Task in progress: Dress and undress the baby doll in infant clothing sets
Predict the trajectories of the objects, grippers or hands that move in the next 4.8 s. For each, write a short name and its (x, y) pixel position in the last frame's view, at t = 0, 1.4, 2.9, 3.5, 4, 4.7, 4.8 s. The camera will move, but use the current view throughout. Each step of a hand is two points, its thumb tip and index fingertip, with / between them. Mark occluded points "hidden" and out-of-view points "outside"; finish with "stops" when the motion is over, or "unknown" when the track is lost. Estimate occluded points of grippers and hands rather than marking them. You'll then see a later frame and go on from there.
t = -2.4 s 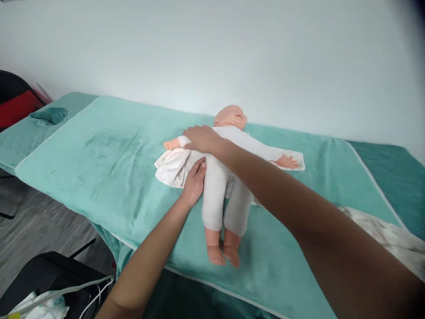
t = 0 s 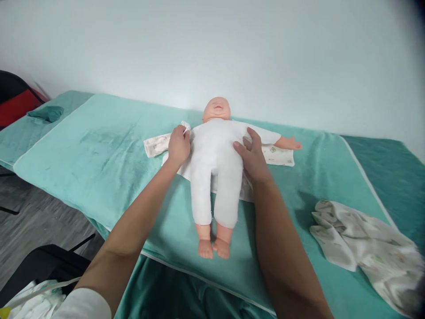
baby doll with white cloth body: (216, 158) (208, 158) (203, 160) stops
white patterned baby shirt: (189, 159) (200, 145) (197, 153) (199, 154) (201, 153) (210, 156) (216, 155)
left hand: (186, 132)/(188, 134) (203, 150)/(210, 148) (136, 149)/(139, 137) (138, 148)/(143, 139) (141, 147)/(147, 138) (237, 140)/(243, 133) (240, 144)/(248, 135)
right hand: (232, 142)/(246, 129) (219, 143)/(231, 135) (213, 132)/(214, 128) (212, 124)/(212, 122) (270, 160)/(269, 151) (274, 159)/(280, 146) (276, 156)/(286, 143)

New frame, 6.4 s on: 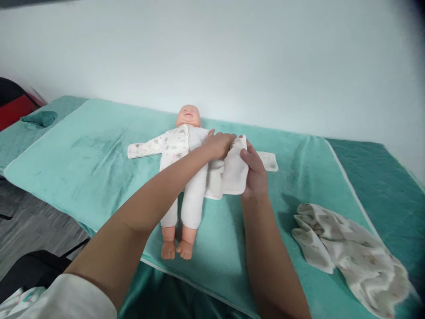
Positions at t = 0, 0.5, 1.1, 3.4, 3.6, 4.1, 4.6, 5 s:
white patterned baby shirt: (206, 159) (202, 153) (192, 152) (195, 157) (189, 158) (179, 156) (184, 158) (182, 159)
left hand: (231, 151)/(235, 144) (214, 128)/(220, 127) unknown
right hand: (240, 150)/(238, 138) (209, 163)/(221, 136) (197, 169)/(187, 165) (272, 153)/(275, 148) (240, 153)/(243, 147) (194, 187)/(189, 176) (219, 185)/(213, 182) (208, 190)/(205, 175)

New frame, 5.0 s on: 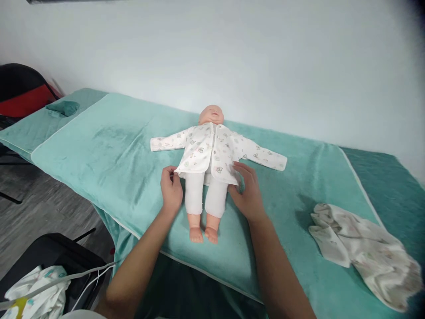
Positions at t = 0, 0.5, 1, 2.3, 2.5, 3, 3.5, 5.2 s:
white patterned baby shirt: (211, 152) (211, 151) (210, 152) (213, 143) stops
white patterned baby pants: (365, 245) (365, 245) (365, 245) (352, 239) (341, 249) hidden hidden (192, 270)
left hand: (175, 172)/(177, 171) (177, 179)/(183, 174) (159, 153)/(158, 139) (186, 188)/(194, 181) (191, 201)/(202, 189) unknown
right hand: (231, 183)/(231, 168) (230, 181)/(228, 178) (242, 174)/(237, 176) (342, 247)/(360, 254) (316, 234)/(332, 240) unknown

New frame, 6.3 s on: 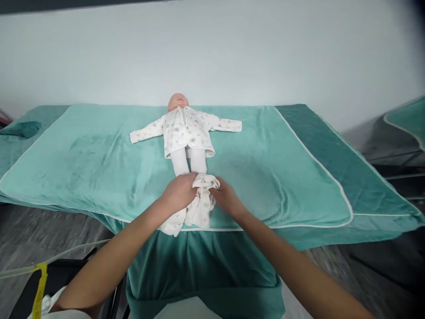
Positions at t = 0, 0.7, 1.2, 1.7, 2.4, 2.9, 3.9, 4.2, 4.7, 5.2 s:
white patterned baby pants: (195, 204) (194, 191) (205, 181) (202, 170) (194, 162) (190, 159) (190, 161) (188, 162) (192, 161) (196, 170)
left hand: (198, 186)/(201, 184) (199, 176)/(198, 176) (212, 160)/(212, 158) (198, 149)/(199, 140) (190, 143)/(189, 137) (185, 146)/(183, 143) (193, 154)/(186, 145) (183, 146)/(178, 148) (194, 150)/(186, 149) (190, 162)/(185, 169)
right hand: (208, 189)/(209, 189) (208, 168)/(210, 171) unknown

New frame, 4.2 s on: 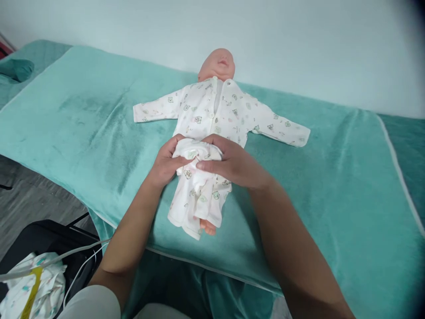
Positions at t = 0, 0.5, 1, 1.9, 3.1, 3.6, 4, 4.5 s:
white patterned baby pants: (198, 184) (205, 185) (207, 205) (207, 227) (199, 219) (193, 207) (191, 188) (192, 187)
left hand: (196, 156)/(189, 151) (214, 169)/(202, 157) (200, 195)/(189, 198) (182, 237)/(186, 231) (172, 217)/(175, 218) (161, 182)/(163, 185) (168, 140)/(164, 156) (169, 165)/(164, 170)
right hand: (194, 167)/(196, 154) (205, 159)/(206, 157) (207, 175)/(195, 172) (202, 190)/(200, 191) (199, 187)/(194, 188) (190, 188)/(195, 183) (193, 172)/(204, 171) (195, 166)/(198, 164)

